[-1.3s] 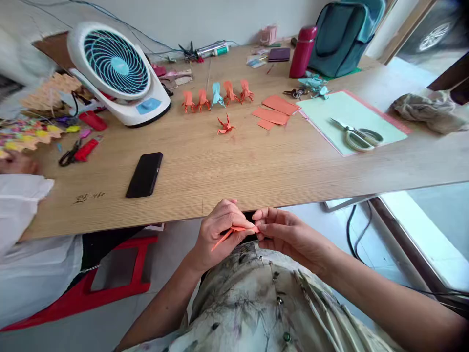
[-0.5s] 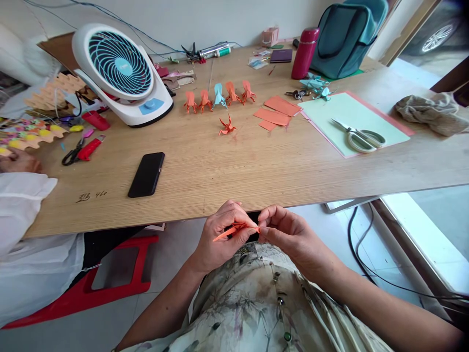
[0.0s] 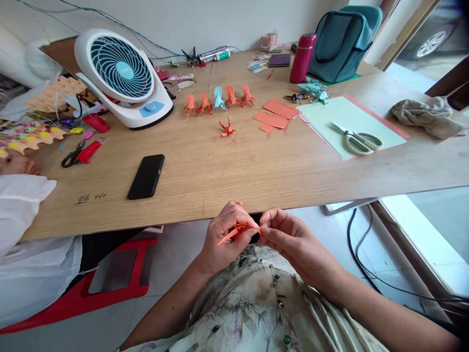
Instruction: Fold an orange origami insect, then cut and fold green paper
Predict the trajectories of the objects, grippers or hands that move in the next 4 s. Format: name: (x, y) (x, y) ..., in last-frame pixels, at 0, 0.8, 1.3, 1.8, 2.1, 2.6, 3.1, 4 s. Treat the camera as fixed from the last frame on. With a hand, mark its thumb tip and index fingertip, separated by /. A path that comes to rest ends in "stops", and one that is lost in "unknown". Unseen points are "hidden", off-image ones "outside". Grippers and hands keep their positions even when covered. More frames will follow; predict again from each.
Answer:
right hand: (260, 227)/(262, 227) (262, 231)/(264, 235) (263, 229)/(263, 226) (260, 227)/(262, 232) (258, 228)/(262, 232) (262, 229)/(265, 237) (262, 230)/(264, 237) (270, 231)/(263, 235)

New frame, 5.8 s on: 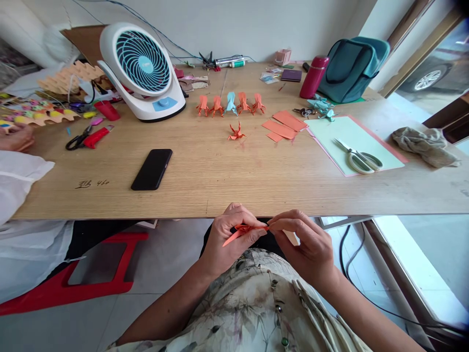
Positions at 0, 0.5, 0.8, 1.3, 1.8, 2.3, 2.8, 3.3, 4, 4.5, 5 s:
left hand: (268, 230)/(265, 232) (269, 232)/(267, 232) (264, 229)/(263, 232) (265, 233)/(263, 234) (265, 232)/(261, 233) (260, 230)/(265, 228) (258, 227)/(262, 227) (262, 228)/(263, 231) stops
right hand: (279, 229)/(270, 232) (277, 230)/(268, 234) (271, 229)/(267, 232) (268, 230)/(268, 233) (268, 230)/(266, 233) (269, 228)/(269, 229) (273, 230)/(268, 231) (272, 230)/(267, 232) (272, 230)/(267, 234) (267, 232)/(270, 233) (269, 233)/(267, 231)

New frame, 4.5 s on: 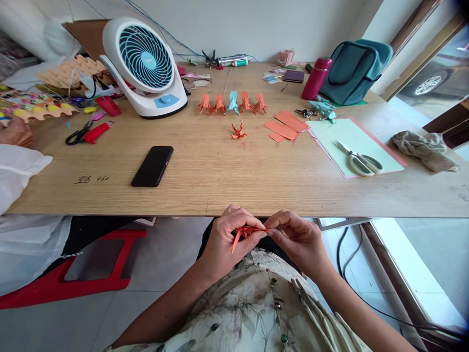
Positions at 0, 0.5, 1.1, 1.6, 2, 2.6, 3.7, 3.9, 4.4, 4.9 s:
orange origami insect: (243, 231) (241, 233) (238, 240) (239, 248) (239, 245) (238, 237) (238, 248) (240, 234) (241, 184) (240, 170)
left hand: (265, 232)/(265, 235) (263, 231)/(264, 232) (260, 230)/(262, 230) (258, 230)/(261, 230) (260, 230)/(262, 230) (263, 235)/(264, 233) (259, 233)/(262, 233) (261, 217)/(262, 219) (261, 174)/(259, 175) (253, 157)/(254, 157)
right hand: (267, 231)/(270, 233) (269, 232)/(267, 230) (267, 228)/(269, 229) (269, 226)/(270, 228) (268, 226)/(267, 222) (271, 232)/(261, 215) (268, 233)/(259, 214) (269, 218)/(262, 201) (265, 174)/(262, 162) (257, 155)/(256, 147)

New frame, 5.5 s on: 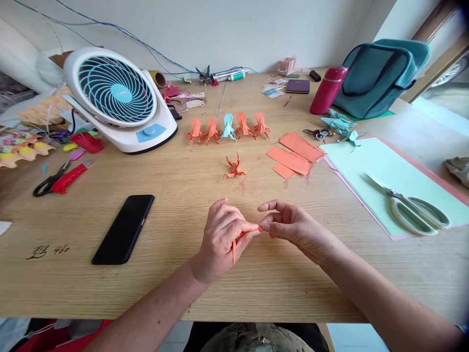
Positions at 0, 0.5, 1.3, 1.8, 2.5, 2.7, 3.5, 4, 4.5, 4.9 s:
orange origami insect: (234, 246) (231, 242) (246, 229) (246, 233) (242, 240) (241, 242) (234, 239) (234, 234) (236, 246) (235, 234)
right hand: (262, 225)/(260, 211) (257, 227)/(258, 214) (256, 224)/(257, 219) (253, 223)/(258, 223) (258, 225)/(259, 228) (257, 225)/(258, 229) (256, 229)/(256, 233) (252, 229)/(255, 229) (250, 227)/(255, 231) (254, 225)/(256, 232)

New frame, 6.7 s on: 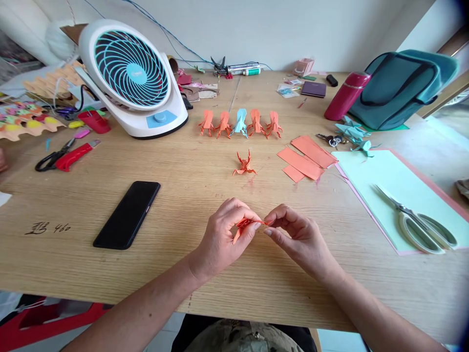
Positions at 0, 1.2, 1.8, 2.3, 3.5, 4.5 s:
orange origami insect: (248, 224) (254, 224) (259, 224) (260, 225) (266, 223) (270, 223)
left hand: (256, 222)/(261, 227) (256, 222)/(259, 213) (264, 224)/(259, 214) (256, 213)/(257, 211) (261, 219)/(256, 218) (259, 223)/(262, 218)
right hand: (265, 228)/(267, 226) (267, 226)/(270, 230) (255, 233)/(260, 226) (264, 224)/(267, 224) stops

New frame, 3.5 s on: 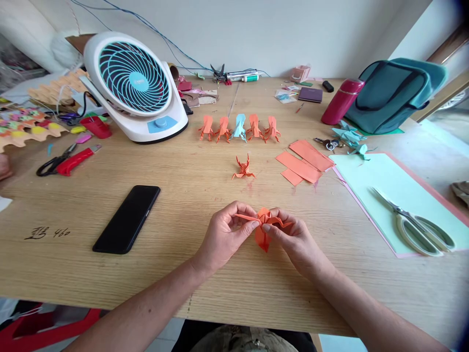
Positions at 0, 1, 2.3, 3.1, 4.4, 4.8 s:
left hand: (260, 222)/(255, 221) (258, 226)/(261, 221) (248, 224)/(260, 227) (252, 226)/(261, 230) (251, 211)/(256, 229) (259, 224)/(249, 237)

